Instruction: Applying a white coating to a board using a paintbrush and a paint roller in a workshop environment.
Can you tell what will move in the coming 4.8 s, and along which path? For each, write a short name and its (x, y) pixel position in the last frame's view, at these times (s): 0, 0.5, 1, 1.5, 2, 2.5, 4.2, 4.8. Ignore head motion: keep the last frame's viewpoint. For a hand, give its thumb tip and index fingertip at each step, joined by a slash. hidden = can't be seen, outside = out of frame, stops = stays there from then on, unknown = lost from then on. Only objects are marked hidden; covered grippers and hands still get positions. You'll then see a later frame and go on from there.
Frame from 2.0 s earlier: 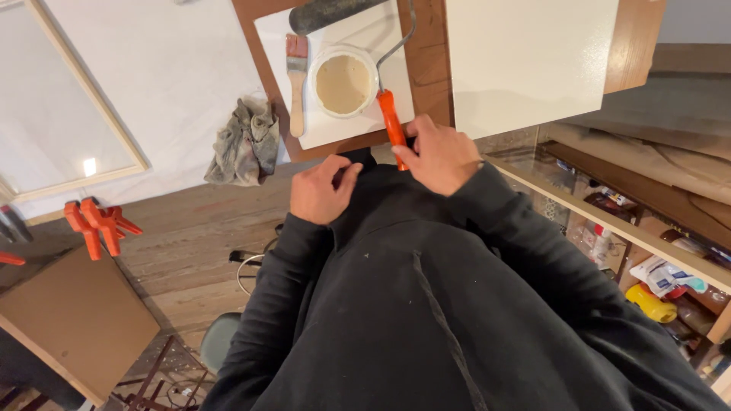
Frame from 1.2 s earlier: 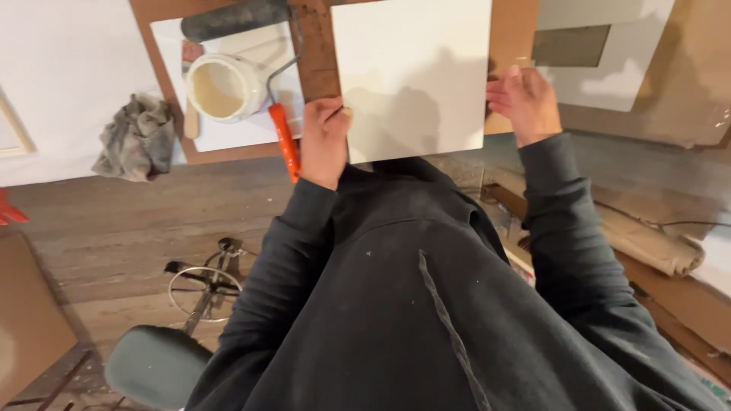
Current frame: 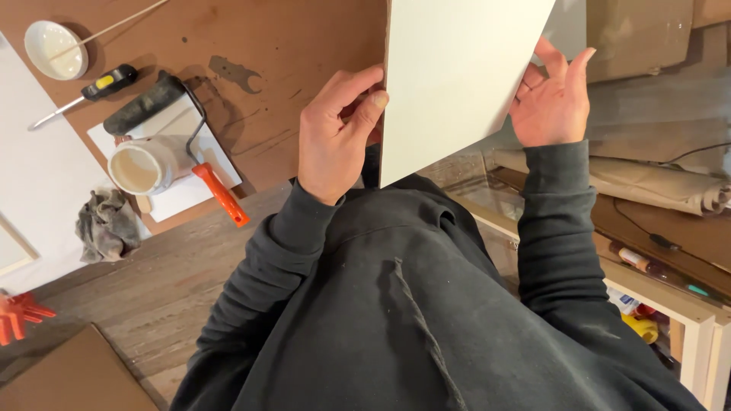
white coated board: (457, 64) (481, 32) (488, 24) (435, 40) (349, 90) stops
left hand: (381, 97)/(386, 72) (410, 61)/(414, 37) (416, 61)/(419, 38) (356, 76)/(355, 52) (290, 132)/(299, 126) (159, 210)/(141, 213) (246, 231)/(248, 238) (243, 229)/(247, 236)
right hand: (594, 56)/(530, 37) (610, 23)/(543, 15) (611, 12)/(545, 5) (562, 19)/(510, 22) (424, 59)/(428, 55) (233, 193)/(238, 184) unknown

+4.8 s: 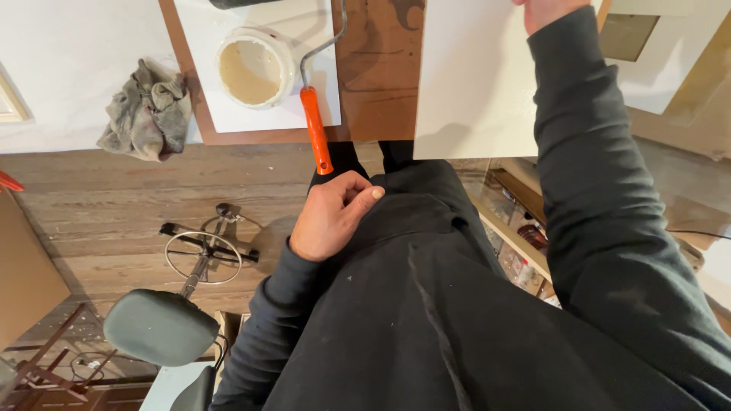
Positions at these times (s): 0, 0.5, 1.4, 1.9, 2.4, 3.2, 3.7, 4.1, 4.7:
white coated board: (491, 69) (491, 69) (478, 80) (508, 78) (640, 104) (620, 112) (648, 105) (675, 98) (623, 96)
wooden-handled paintbrush: hidden hidden (564, 133) (616, 139) (693, 175) (677, 168) outside (610, 164) (449, 124)
left hand: (377, 191)/(368, 196) (370, 170)/(371, 170) (394, 96)/(388, 68) (442, 74)/(453, 43) (617, 134)/(635, 108) (603, 134)/(628, 93) (589, 126)/(619, 85) (608, 131)/(632, 90) (536, 121)/(554, 97)

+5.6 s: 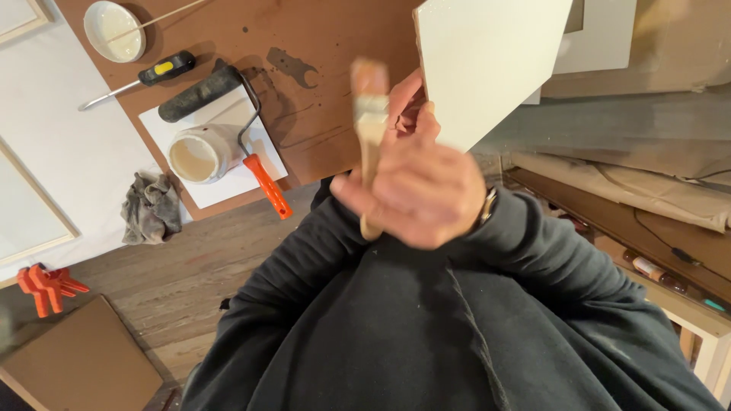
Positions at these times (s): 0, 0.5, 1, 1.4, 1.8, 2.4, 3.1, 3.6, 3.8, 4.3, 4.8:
white coated board: (491, 57) (492, 54) (452, 75) (451, 67) (446, 50) (434, 44) (459, 42) (500, 49) (492, 50) (478, 56) (482, 59)
wooden-handled paintbrush: (370, 143) (375, 167) (588, 27) (580, 20) hidden hidden hidden hidden hidden hidden (632, 24)
left hand: (406, 101)/(430, 93) (429, 111)/(433, 79) (358, 131)/(356, 94) (360, 122)/(360, 84) (338, 74)/(337, 26) (328, 33)/outside outside/(348, 2) (401, 10)/(404, 15) (406, 4)/(399, 25) (383, 43)/(383, 1) (389, 53)/(385, 6)
right hand: (356, 170)/(340, 173) (371, 203)/(358, 204) (638, 32)/(604, 22) (625, 26)/(590, 9) outside outside (613, 3)/(583, 31) unknown

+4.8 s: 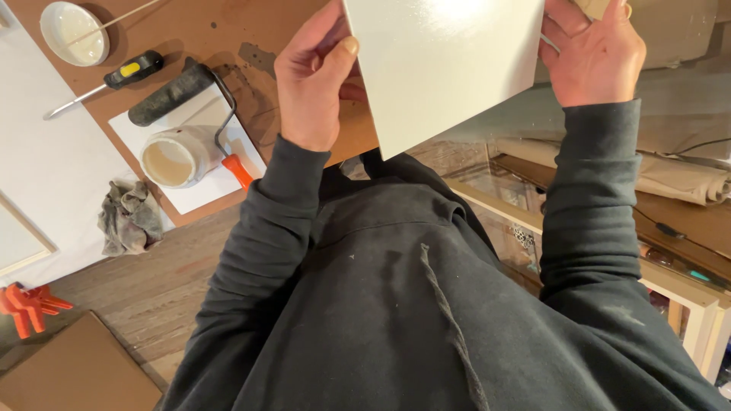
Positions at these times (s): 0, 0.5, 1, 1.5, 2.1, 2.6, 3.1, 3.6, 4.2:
white coated board: (443, 48) (430, 54) (396, 70) (396, 70) (399, 67) (393, 64) (369, 65) stops
wooden-handled paintbrush: (588, 7) (567, 9) (497, 39) (486, 44) (485, 41) (479, 37) (391, 48) (237, 146) (219, 151)
left hand: (350, 47)/outside (338, 57)/(332, 11) (312, 103)/(313, 76) (320, 93)/(321, 72) (326, 96)/(325, 82) (323, 101)/(321, 85) (298, 154)/(308, 157) (279, 205)/(272, 223) (251, 207)/(241, 229)
right hand: (628, 7)/outside (608, 6)/outside (543, 22)/(507, 20) (507, 29)/(489, 25) (504, 26)/(489, 21) (497, 21)/(485, 16) (443, 15)/(427, 19) (271, 135)/(275, 134) (255, 142)/(261, 141)

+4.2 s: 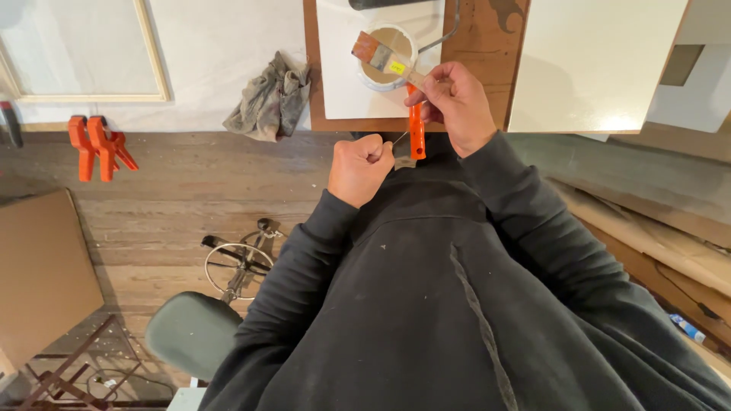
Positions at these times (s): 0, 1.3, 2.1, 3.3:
white coated board: (596, 57) (609, 51) (700, 34) (486, 141)
wooden-handled paintbrush: (401, 70) (385, 80) stops
left hand: (391, 145)/(368, 162) (508, 89)/(495, 67) (549, 52)/(565, 32) (415, 214)/(400, 182)
right hand: (430, 79)/(430, 81) (703, 46)/(654, 54) outside (654, 18)/(539, 38)

